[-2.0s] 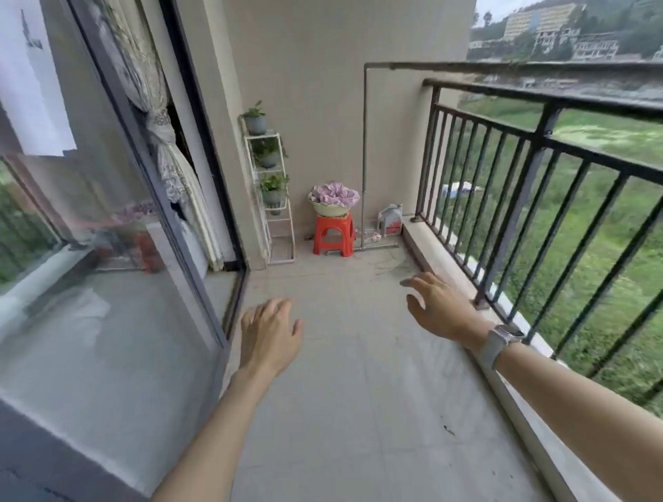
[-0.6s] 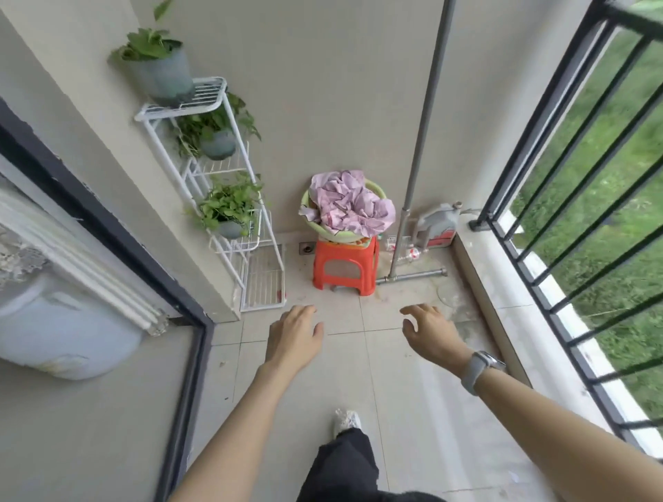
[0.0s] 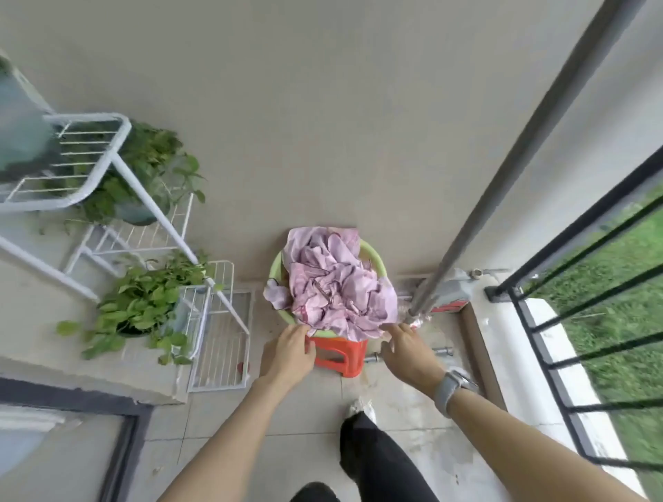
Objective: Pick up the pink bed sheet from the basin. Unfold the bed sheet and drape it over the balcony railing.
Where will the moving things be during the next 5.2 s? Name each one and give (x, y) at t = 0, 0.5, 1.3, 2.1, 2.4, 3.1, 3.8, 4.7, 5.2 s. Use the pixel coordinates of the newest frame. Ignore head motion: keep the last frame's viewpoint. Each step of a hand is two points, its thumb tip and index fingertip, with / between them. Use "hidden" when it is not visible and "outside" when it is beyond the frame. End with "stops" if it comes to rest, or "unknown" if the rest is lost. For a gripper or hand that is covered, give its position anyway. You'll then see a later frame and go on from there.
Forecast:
pink patterned bed sheet: (331, 285) (331, 285) (322, 253) (355, 221) (342, 188) (332, 185) (337, 59) (363, 31) (363, 13)
left hand: (310, 341)/(310, 330) (306, 282)/(300, 259) (305, 191)/(307, 202) (328, 164)/(316, 172) (351, 72)/(344, 86) (338, 75)/(346, 69) outside outside outside
right hand: (385, 343)/(380, 326) (347, 281)/(349, 267) (365, 216)/(361, 215) (399, 159)/(387, 148) (393, 95)/(389, 82) (344, 114)/(353, 113) outside outside outside

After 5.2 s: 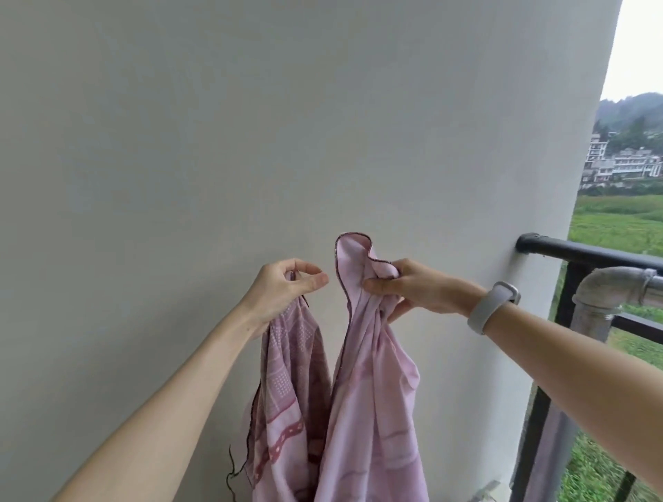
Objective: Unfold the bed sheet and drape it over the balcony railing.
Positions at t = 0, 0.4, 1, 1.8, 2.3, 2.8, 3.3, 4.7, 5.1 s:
pink patterned bed sheet: (357, 414) (410, 335) outside outside outside outside outside hidden hidden
left hand: (330, 278)/(323, 274) (368, 164)/(364, 168) outside outside outside outside/(660, 239) (495, 59)/(487, 89) unknown
right hand: (362, 289)/(361, 297) (444, 147)/(438, 161) outside outside unknown

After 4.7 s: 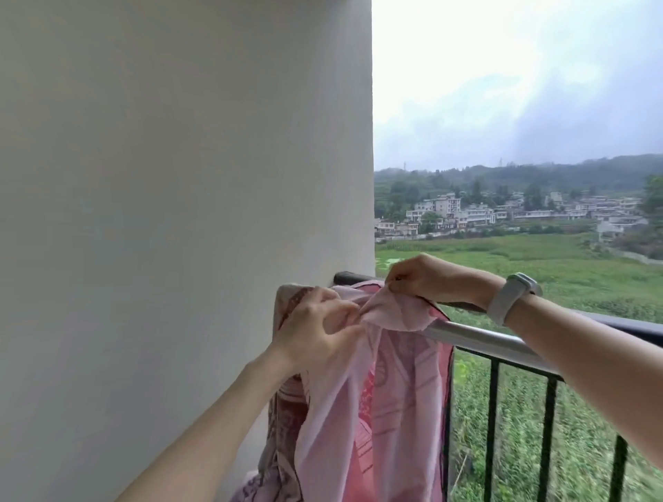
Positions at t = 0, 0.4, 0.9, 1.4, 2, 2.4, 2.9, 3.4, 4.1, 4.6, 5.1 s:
pink patterned bed sheet: (357, 398) (403, 434) (397, 473) outside outside outside outside hidden outside hidden hidden
left hand: (364, 330)/(359, 299) (365, 315)/(371, 315) (385, 394)/(382, 381) (473, 383)/(460, 384) (618, 479)/(515, 373) (469, 395)/(450, 385) outside unknown
right hand: (387, 284)/(382, 292) (434, 305)/(417, 297) (463, 268)/(444, 264) outside outside/(604, 319) outside outside unknown

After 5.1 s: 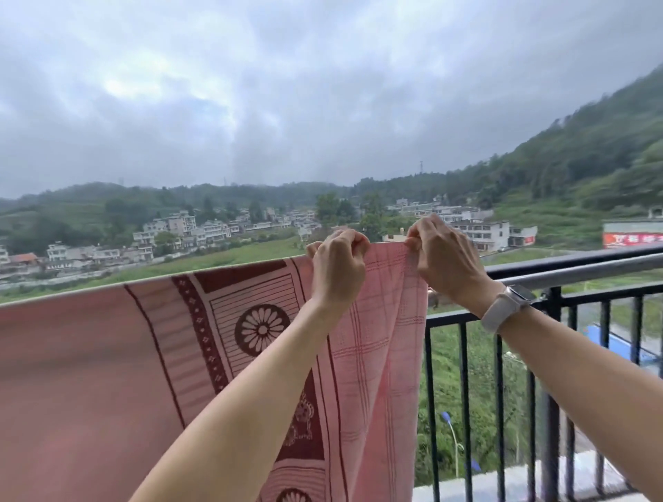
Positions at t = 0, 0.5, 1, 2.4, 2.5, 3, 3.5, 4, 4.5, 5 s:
pink patterned bed sheet: (202, 378) (259, 443) outside outside outside outside outside outside outside outside
left hand: (361, 240)/(368, 242) (365, 304)/(358, 295) (56, 387)/(64, 335) outside outside outside outside outside outside outside
right hand: (409, 238)/(412, 240) (410, 304)/(393, 289) (186, 390)/(173, 340) outside outside outside outside outside outside outside

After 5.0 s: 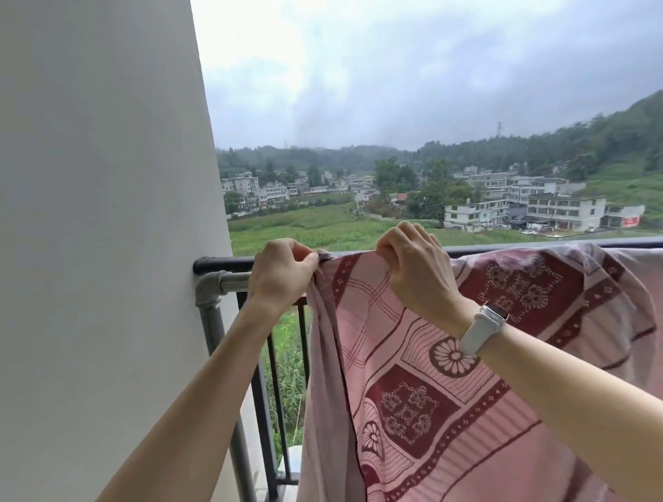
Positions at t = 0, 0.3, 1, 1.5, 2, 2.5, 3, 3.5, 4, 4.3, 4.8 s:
pink patterned bed sheet: (461, 388) (456, 378) (371, 384) (362, 390) (335, 392) (327, 390) (314, 381) (307, 384) (330, 396) (348, 393) (480, 434)
left hand: (318, 249)/(315, 254) (283, 230)/(290, 231) (201, 245)/(199, 237) (244, 269)/(249, 272) (211, 262)/(221, 262) (233, 264)/(256, 274) (228, 248)/(232, 258) (196, 265)/(217, 266) (193, 260)/(203, 277) (196, 266)/(201, 254) (451, 297)/(437, 266)
right hand: (383, 248)/(382, 251) (403, 243)/(397, 241) (320, 243)/(314, 239) (281, 270)/(285, 264) (266, 266)/(261, 259) (246, 275)/(248, 278) (239, 277)/(240, 268) (241, 274)/(251, 267) (275, 280)/(289, 266) (311, 272)/(315, 266) (498, 296)/(501, 255)

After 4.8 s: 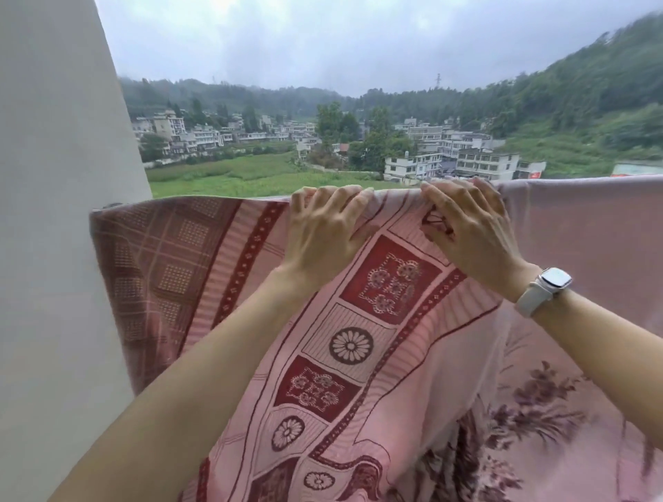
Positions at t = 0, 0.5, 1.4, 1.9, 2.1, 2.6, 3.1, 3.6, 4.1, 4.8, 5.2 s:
pink patterned bed sheet: (399, 347) (489, 320) (510, 245) (517, 268) (532, 262) (563, 268) (598, 252) (626, 241) outside outside outside
left hand: (377, 225)/(365, 196) (492, 219)/(469, 184) (527, 139)/(499, 124) (486, 157)/(482, 165) (487, 155)/(485, 156) (586, 185)/(579, 167) (616, 107)/(606, 106) (662, 134)/(638, 138) outside outside outside
right hand: (421, 224)/(425, 183) (504, 267)/(515, 247) (539, 93)/(539, 99) (551, 183)/(555, 185) (591, 127)/(590, 128) (592, 151)/(591, 161) (629, 127)/(622, 130) (662, 149)/(646, 160) outside outside outside

